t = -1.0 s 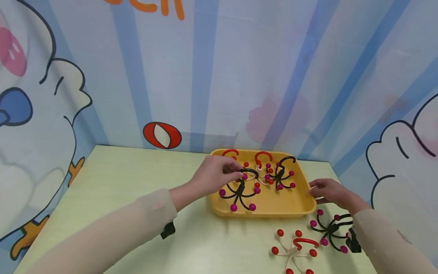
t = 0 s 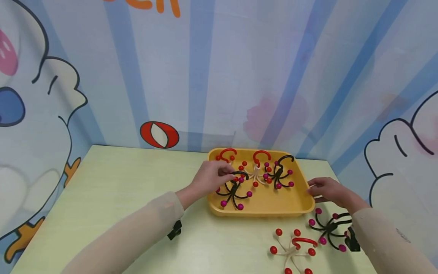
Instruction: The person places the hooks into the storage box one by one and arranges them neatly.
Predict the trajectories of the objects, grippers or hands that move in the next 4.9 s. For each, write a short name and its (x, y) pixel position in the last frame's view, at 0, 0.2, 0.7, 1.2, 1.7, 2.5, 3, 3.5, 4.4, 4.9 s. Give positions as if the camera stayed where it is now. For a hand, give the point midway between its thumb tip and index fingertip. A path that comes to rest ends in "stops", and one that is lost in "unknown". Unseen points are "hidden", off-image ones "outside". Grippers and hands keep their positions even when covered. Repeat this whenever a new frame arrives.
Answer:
left hand: (233, 173) (232, 174) (231, 177) (231, 180) (219, 179) (207, 176) (209, 181) stops
right hand: (299, 185) (299, 185) (299, 185) (299, 184) (303, 177) (297, 171) (289, 188) (290, 209) (295, 233) (294, 227)

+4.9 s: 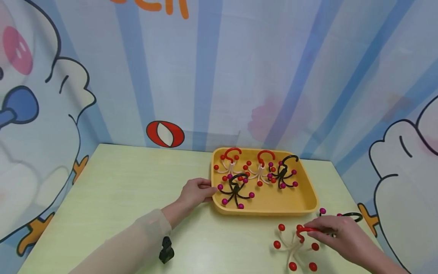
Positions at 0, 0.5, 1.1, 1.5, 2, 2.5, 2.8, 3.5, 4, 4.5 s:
white hook with red balls: (296, 244) (296, 223) (282, 195) (275, 188) (269, 187) (266, 191) (266, 193) stops
right hand: (299, 226) (300, 203) (287, 174) (278, 169) (271, 170) (268, 174) (267, 175) (266, 178) (272, 175) (286, 170)

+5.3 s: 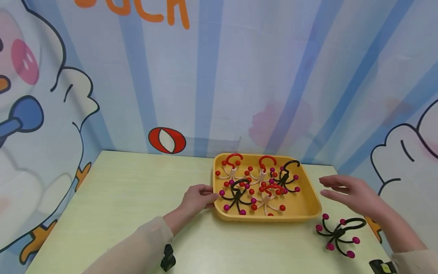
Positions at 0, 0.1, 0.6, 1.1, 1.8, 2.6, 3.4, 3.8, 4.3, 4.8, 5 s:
black hook with magenta balls: (339, 233) (339, 233) (339, 233) (339, 233) (339, 233) (339, 233) (342, 217) (332, 207) (314, 196) (302, 193) (301, 193)
right hand: (311, 183) (313, 184) (322, 192) (328, 203) (337, 211) (342, 211) (348, 196) (338, 186) (318, 176) (305, 173) (302, 174)

